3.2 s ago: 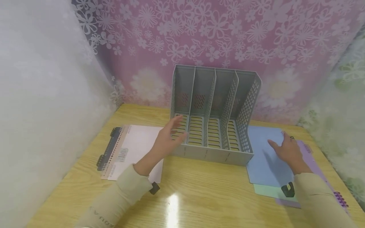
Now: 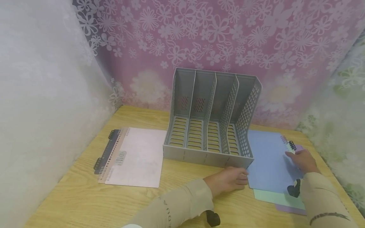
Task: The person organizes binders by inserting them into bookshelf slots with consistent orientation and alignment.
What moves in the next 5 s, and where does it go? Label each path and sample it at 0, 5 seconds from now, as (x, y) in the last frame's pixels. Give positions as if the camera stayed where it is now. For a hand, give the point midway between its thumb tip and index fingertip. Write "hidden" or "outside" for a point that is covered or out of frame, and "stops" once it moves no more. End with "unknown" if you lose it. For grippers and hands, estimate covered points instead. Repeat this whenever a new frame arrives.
blue spiral binder: (270, 160) (234, 139)
left hand: (252, 173) (210, 141)

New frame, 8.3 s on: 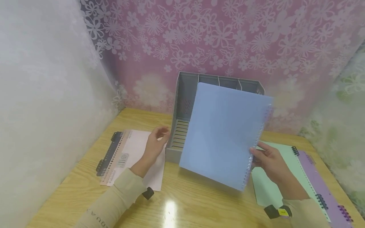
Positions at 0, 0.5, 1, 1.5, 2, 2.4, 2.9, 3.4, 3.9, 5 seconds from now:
blue spiral binder: (226, 135) (247, 124) (275, 112) (292, 108) (296, 110) (286, 111) (269, 111) (265, 109) (262, 107) (254, 115)
left hand: (173, 131) (177, 135) stops
right hand: (252, 145) (270, 141) (292, 135) (313, 128) (317, 130) (301, 133) (285, 130) (275, 128) (263, 127) (251, 136)

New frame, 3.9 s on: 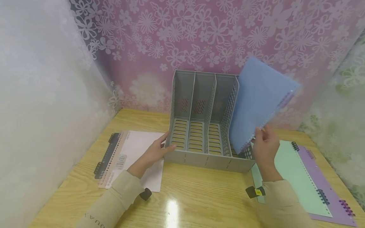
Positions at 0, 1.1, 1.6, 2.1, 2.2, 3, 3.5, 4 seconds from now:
blue spiral binder: (260, 103) (252, 112) (255, 114) stops
right hand: (261, 124) (249, 134) (251, 136) (254, 136) (254, 136) (256, 136) (258, 136) (271, 138)

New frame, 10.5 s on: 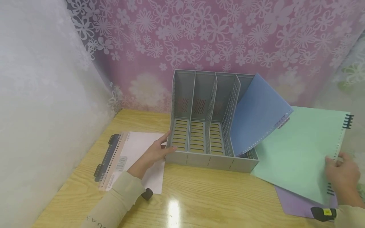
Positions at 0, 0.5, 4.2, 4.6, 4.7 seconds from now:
mint green spiral binder: (301, 153) (315, 133) hidden (314, 80) (313, 80)
right hand: (338, 155) (343, 148) unknown

